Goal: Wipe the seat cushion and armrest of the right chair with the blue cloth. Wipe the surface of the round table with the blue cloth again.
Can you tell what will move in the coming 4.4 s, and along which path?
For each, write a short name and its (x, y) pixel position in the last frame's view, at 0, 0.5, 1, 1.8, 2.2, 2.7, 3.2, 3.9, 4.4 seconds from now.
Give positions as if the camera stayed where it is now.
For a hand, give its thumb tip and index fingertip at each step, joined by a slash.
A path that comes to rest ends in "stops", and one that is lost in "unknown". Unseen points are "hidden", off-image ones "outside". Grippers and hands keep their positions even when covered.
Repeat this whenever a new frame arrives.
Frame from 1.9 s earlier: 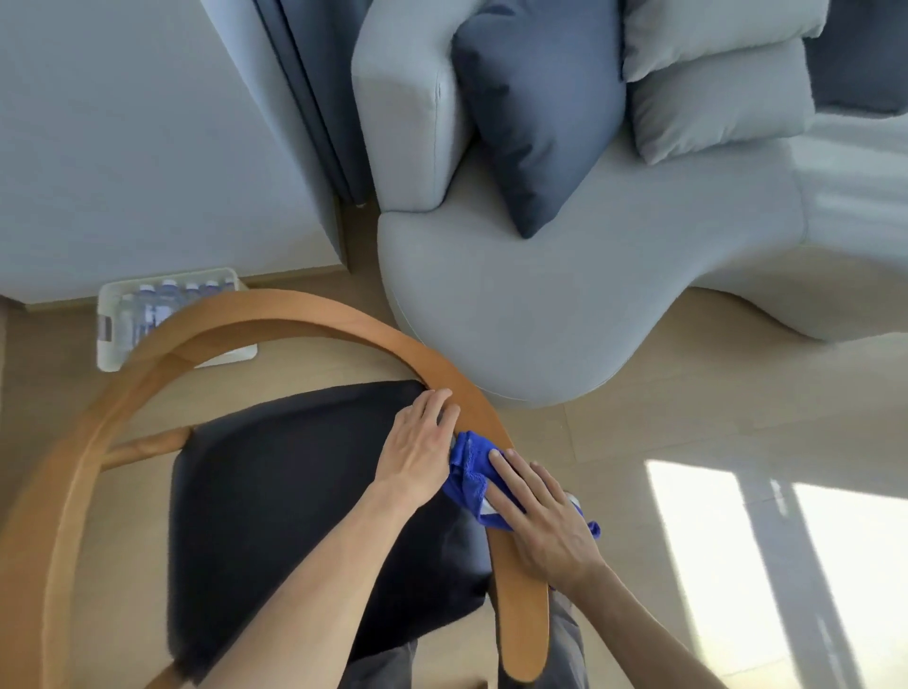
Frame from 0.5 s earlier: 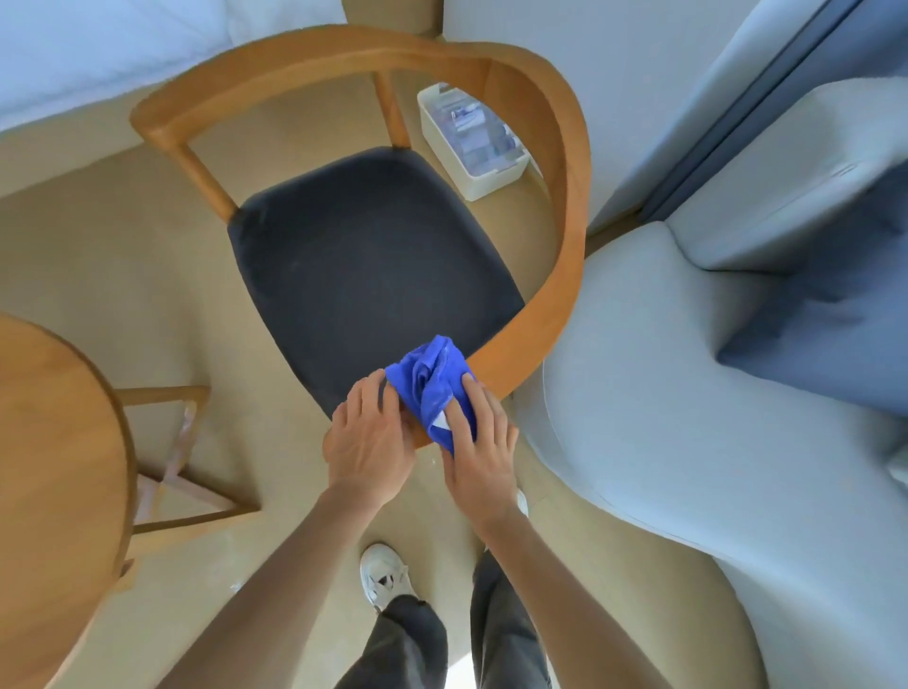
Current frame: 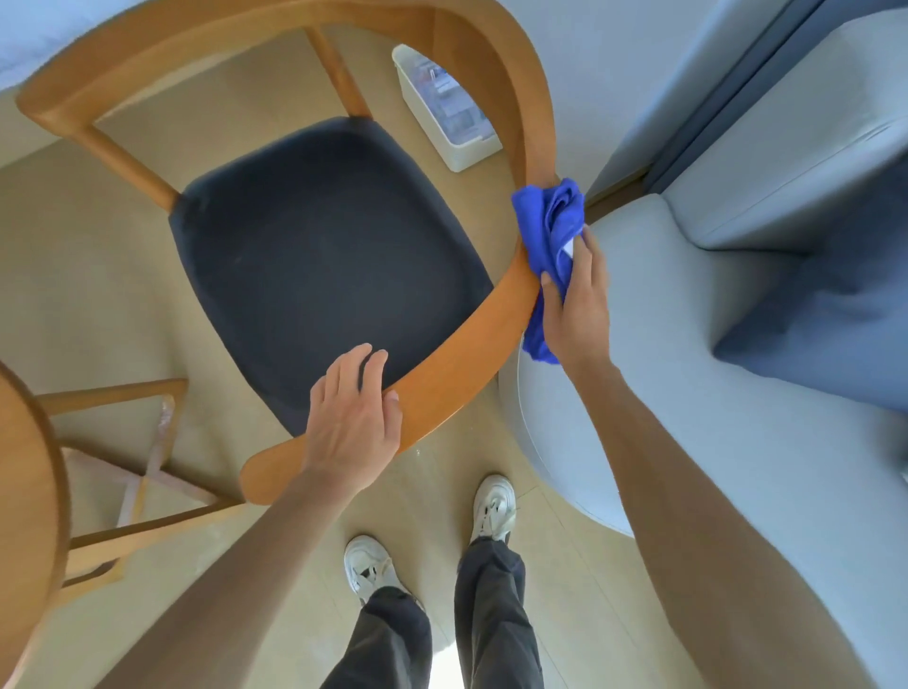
blue cloth: (548, 256) (516, 343) (328, 498) (290, 448) (92, 513) outside outside outside outside
left hand: (385, 391)/(376, 362) (386, 392)/(389, 356) (278, 446)/(305, 406) (190, 504)/(180, 449) outside outside outside outside outside
right hand: (549, 273)/(570, 235) (498, 371)/(531, 346) (295, 522)/(342, 492) (302, 496)/(284, 454) (125, 531)/(66, 505) outside outside outside outside

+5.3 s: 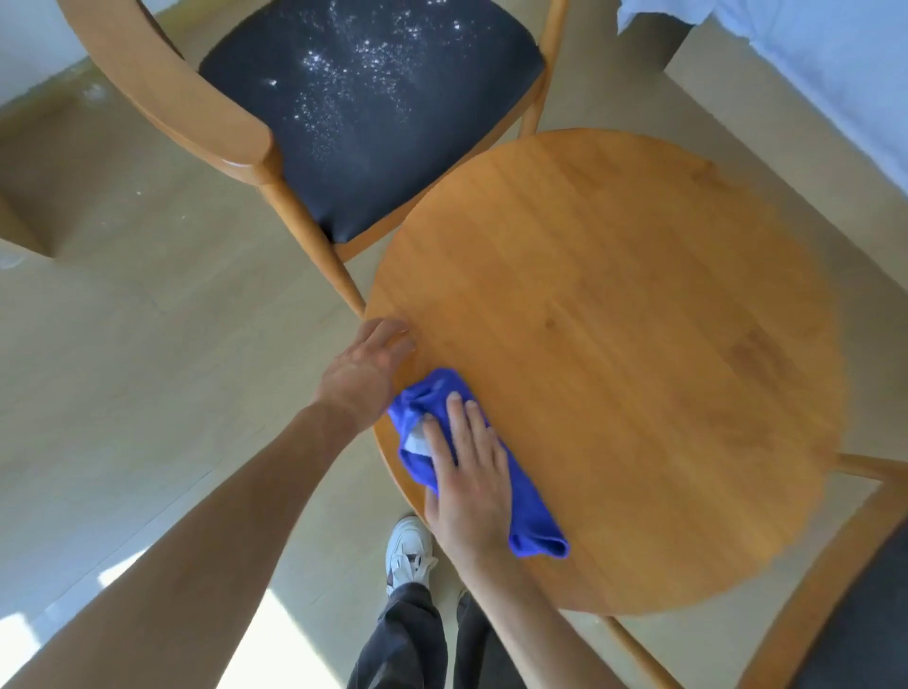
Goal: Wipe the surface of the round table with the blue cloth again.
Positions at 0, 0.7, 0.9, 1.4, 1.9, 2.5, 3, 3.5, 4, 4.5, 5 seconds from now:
blue cloth: (461, 455) (767, 465) (751, 446) (555, 328) (735, 322) (684, 262) (415, 278) (587, 186) (752, 247) (809, 420) (648, 353)
left hand: (381, 364)/(413, 334) (521, 390)/(517, 349) (514, 392)/(511, 343) (507, 402)/(497, 370) (576, 381)/(568, 336) (558, 400)/(560, 352) (517, 547)/(536, 504) (592, 368)/(601, 336) (601, 355)/(597, 325) (586, 360)/(583, 322) (476, 430)/(486, 390)
right hand: (432, 497)/(431, 427) (740, 476)/(777, 429) (720, 442)/(763, 410) (528, 331)/(539, 288) (723, 340)/(735, 293) (659, 248)/(690, 222) (403, 293)/(386, 269) (578, 189)/(575, 152) (733, 249)/(755, 213) (799, 404)/(829, 395) (624, 334)/(657, 316)

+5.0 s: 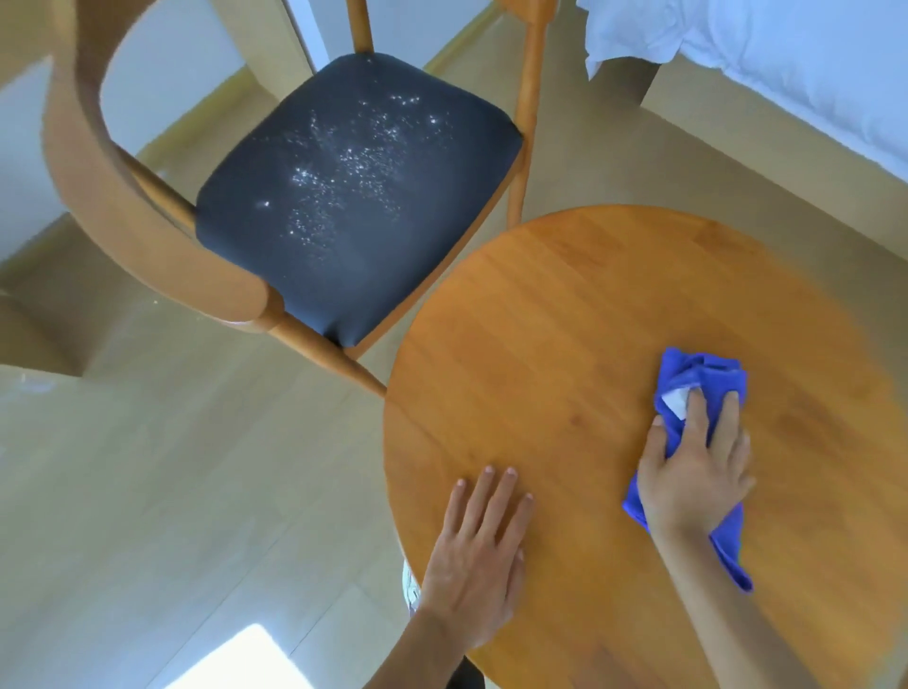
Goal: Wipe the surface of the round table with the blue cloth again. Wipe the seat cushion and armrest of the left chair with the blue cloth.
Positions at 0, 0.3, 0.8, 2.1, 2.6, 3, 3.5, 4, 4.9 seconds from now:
blue cloth: (692, 443) (497, 400) (497, 600) (608, 520) (390, 409) (185, 292) (175, 265) (100, 173) (75, 179)
left hand: (519, 552)/(523, 500) (439, 529)/(443, 488) (439, 437)/(441, 405) (411, 455)/(419, 405) (260, 357)/(280, 311) (6, 229)/(11, 190) (30, 172)/(32, 149) outside/(2, 82) outside
right hand: (663, 424)/(695, 399) (463, 402)/(472, 363) (480, 646)/(461, 605) (560, 530)/(592, 477) (388, 411)/(398, 365) (192, 331)/(169, 277) (171, 302)/(139, 251) (82, 199)/(48, 153) (73, 206)/(53, 181)

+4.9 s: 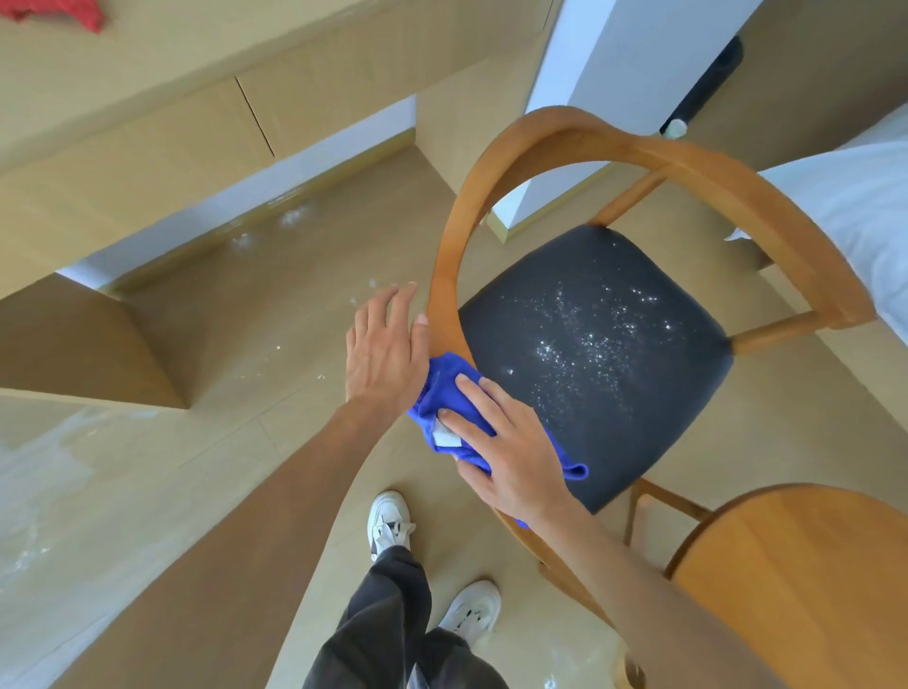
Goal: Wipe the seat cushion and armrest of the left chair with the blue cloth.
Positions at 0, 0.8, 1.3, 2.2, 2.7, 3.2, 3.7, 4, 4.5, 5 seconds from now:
blue cloth: (468, 422) (554, 534) (460, 345) (535, 126) (603, 142) (651, 148) (756, 207) (820, 276) (833, 277) (716, 308)
left hand: (414, 315)/(409, 284) (456, 370)/(450, 344) (415, 293)/(408, 275) (478, 331)/(461, 295) (513, 200)/(503, 150) (567, 152)/(568, 112) (583, 156)/(592, 133) (599, 158)/(594, 138) (688, 210)/(723, 169) (670, 229)/(703, 185)
right hand: (466, 450)/(446, 416) (559, 560)/(533, 525) (452, 368)/(437, 329) (530, 127)/(533, 87) (601, 118)/(609, 91) (649, 149)/(659, 119) (754, 213)/(770, 184) (812, 283)/(841, 258) (823, 273)/(857, 256) (728, 338)/(713, 301)

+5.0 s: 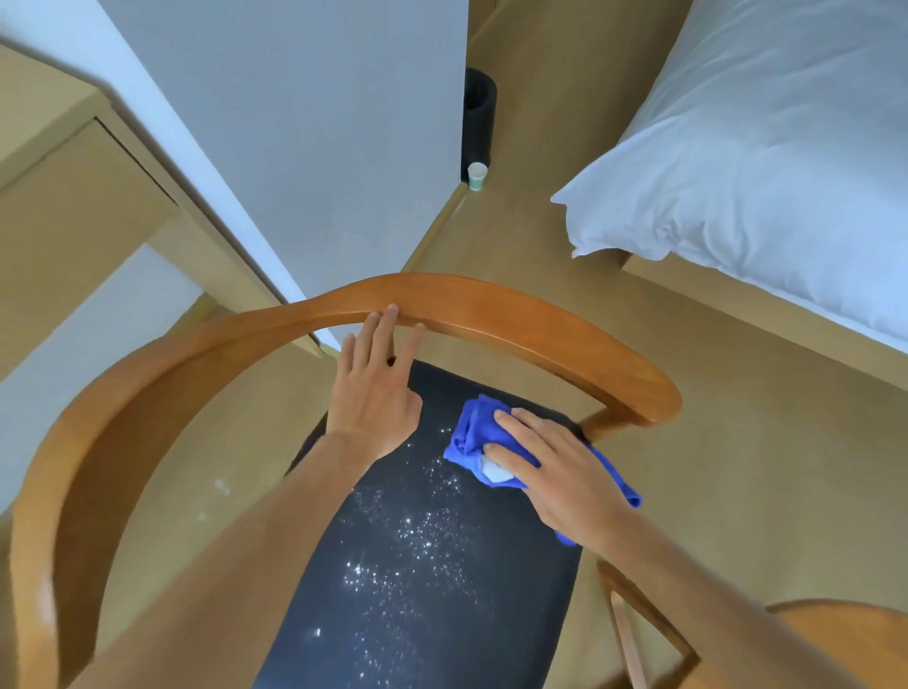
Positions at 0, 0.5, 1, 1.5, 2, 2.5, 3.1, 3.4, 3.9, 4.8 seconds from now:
blue cloth: (511, 455) (513, 447) (503, 454) (437, 508) (476, 461) (417, 556) (408, 553) (481, 436) (338, 556) (510, 464)
left hand: (404, 391)/(416, 324) (320, 528)/(303, 486) (271, 562)/(245, 537) (278, 561)/(244, 538) (277, 565)/(246, 540) (281, 563)/(246, 541) (297, 581)/(263, 550) (299, 602)/(262, 561) (289, 621)/(261, 561) (272, 624)/(259, 563)
right hand: (543, 485)/(500, 453) (487, 458)/(493, 429) (476, 452)/(484, 423) (421, 553)/(392, 524) (472, 476)/(471, 434) (413, 606)/(405, 548) (458, 566)/(414, 544) (480, 440)/(489, 407) (342, 594)/(312, 552) (544, 486)/(515, 453)

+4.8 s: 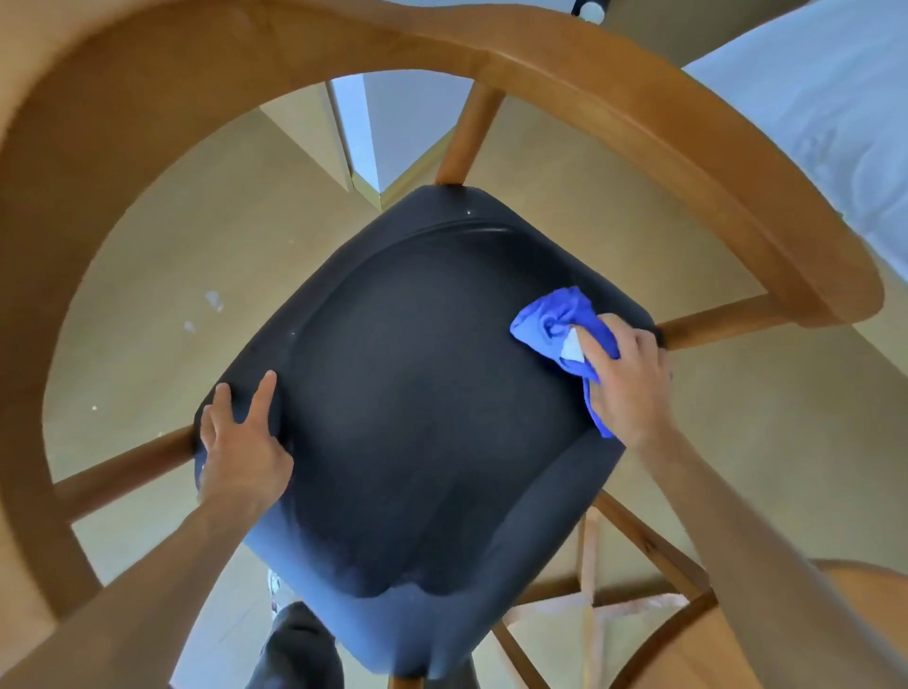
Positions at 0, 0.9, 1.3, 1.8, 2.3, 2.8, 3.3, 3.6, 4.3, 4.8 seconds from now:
blue cloth: (575, 344) (381, 617) (445, 500) (608, 358) (383, 554) (509, 250) (333, 287) (285, 353) (273, 363) (312, 530)
left hand: (266, 436)/(260, 368) (272, 435)/(260, 367) (268, 432)/(260, 365) (271, 434)/(262, 370) (264, 450)/(259, 366) (265, 452)/(257, 365) (272, 448)/(255, 368) (275, 455)/(251, 385) (218, 384)/(179, 357) (254, 436)/(243, 382)
right hand: (607, 378)/(586, 333) (386, 662)/(348, 643) (495, 497)/(457, 504) (604, 383)/(627, 337) (411, 608)/(365, 562) (519, 265)/(523, 218) (323, 312)/(307, 271) (307, 375)/(260, 359) (250, 401)/(237, 372) (306, 569)/(249, 592)

